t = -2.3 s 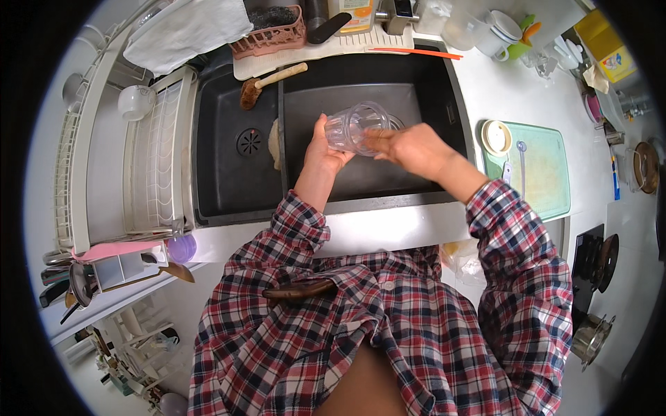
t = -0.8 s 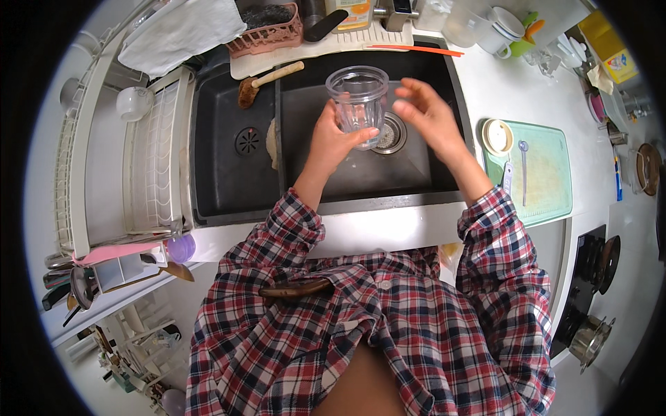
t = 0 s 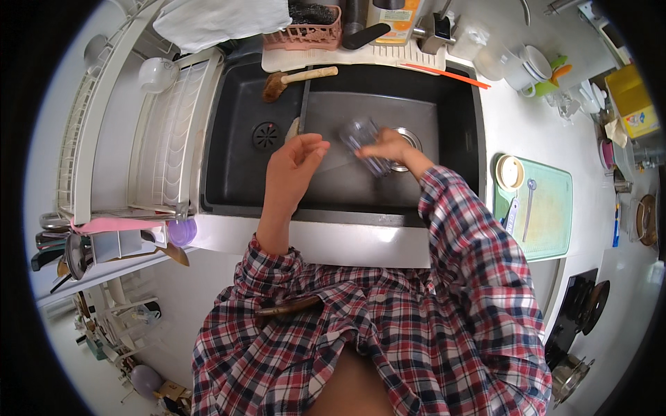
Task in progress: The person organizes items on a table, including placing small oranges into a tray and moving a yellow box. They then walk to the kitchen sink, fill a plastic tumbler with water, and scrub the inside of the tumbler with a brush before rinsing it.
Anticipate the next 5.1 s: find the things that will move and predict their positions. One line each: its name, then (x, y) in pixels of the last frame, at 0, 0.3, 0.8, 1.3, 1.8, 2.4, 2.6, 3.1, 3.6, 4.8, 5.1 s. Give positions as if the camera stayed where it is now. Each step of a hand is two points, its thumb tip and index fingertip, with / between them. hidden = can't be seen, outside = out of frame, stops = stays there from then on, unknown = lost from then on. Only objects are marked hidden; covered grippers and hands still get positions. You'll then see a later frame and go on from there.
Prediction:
clear plastic tumbler: (365, 146) (386, 117) (429, 176) (419, 157) (385, 78) (381, 106) (383, 105) (377, 109) (385, 110) (395, 150) (400, 171)
left hand: (321, 151)/(320, 139) (309, 159)/(309, 148) (331, 157)/(332, 144) (381, 155)/(381, 151) (369, 49)/(371, 22) (349, 55)/(368, 37) (352, 53)/(370, 33) (352, 62)/(376, 42) (359, 53)/(374, 26) (301, 146)/(300, 111) (282, 167)/(275, 137)
right hand: (358, 156)/(376, 146) (373, 117)/(390, 127) (428, 154)/(420, 173) (425, 136)/(407, 149) (366, 105)/(395, 81) (362, 129)/(389, 103) (365, 129)/(391, 104) (359, 136)/(385, 110) (369, 137)/(398, 108) (393, 173)/(408, 132) (398, 188)/(405, 158)

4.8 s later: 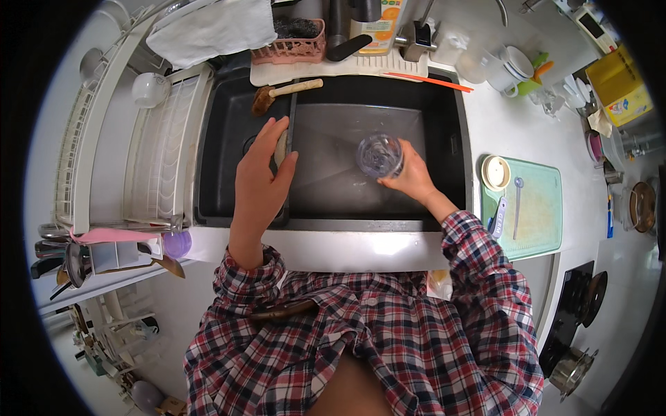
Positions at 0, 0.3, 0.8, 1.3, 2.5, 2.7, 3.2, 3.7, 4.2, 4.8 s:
clear plastic tumbler: (380, 157) (386, 178) (403, 128) (415, 150) (241, 153) (112, 214) (125, 226) (141, 239) (161, 253) (161, 253)
left hand: (290, 156)/(288, 123) (273, 177)/(266, 149) (281, 186)/(274, 156) (279, 184)/(272, 154) (248, 234)/(230, 206) (238, 244)/(222, 216) (227, 264)/(211, 237) (232, 258)/(223, 229) (322, 222)/(331, 198) (375, 217)/(389, 193)
right hand: (381, 180)/(394, 139) (387, 194)/(393, 165) (395, 128)/(411, 128) (419, 165)/(422, 138) (324, 135)/(312, 95) (217, 147)/(190, 123) (142, 188)/(138, 186) (153, 191)/(146, 189) (374, 202)/(377, 168) (490, 170)/(498, 164)

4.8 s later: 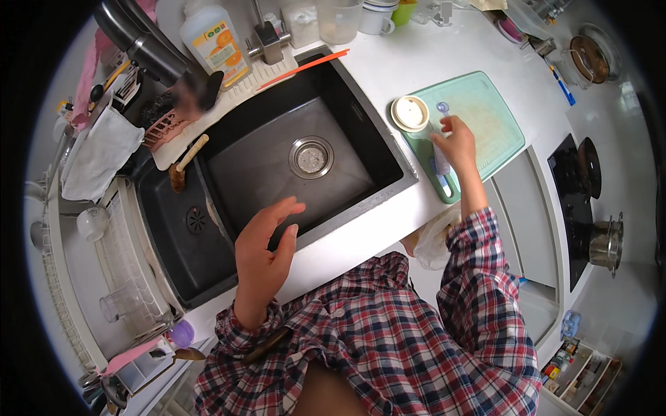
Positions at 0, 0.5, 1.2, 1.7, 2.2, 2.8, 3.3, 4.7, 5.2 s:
cream tumbler lid with purple strap: (410, 112) (409, 114) (314, 152) hidden (79, 336) (84, 345) hidden hidden hidden
left hand: (290, 227)/(295, 200) (280, 238)/(283, 212) (249, 279)/(239, 257) (216, 323)/(202, 309) (212, 332)/(198, 322) (235, 343)/(219, 334) (222, 398)/(216, 398) (164, 397)/(162, 398) (150, 388)/(148, 388)
right hand: (437, 134)/(445, 124) (432, 121)/(434, 119) (361, 113)/(358, 117) unknown

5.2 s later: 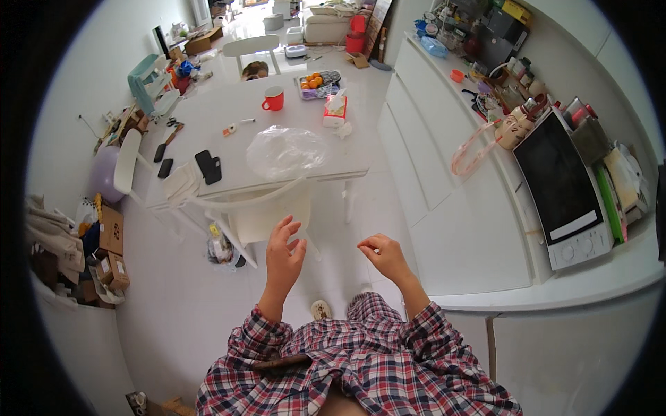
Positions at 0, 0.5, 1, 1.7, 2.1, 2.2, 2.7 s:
orange-red round lid: (457, 76) (457, 76) (457, 76) (454, 78) (455, 78) (455, 71) (462, 54)
left hand: (305, 243)/(301, 226) (357, 165)/(354, 155) (367, 133)/(364, 125) (441, 80)/(441, 69) (463, 52)/(464, 45) (465, 48)/(466, 42) (468, 54)/(468, 51)
right hand: (362, 248)/(361, 246) (394, 154)/(393, 152) (448, 101)/(453, 98) (445, 85)/(464, 82) (448, 86)/(459, 79) (449, 82)/(460, 74) (454, 67)/(468, 61)

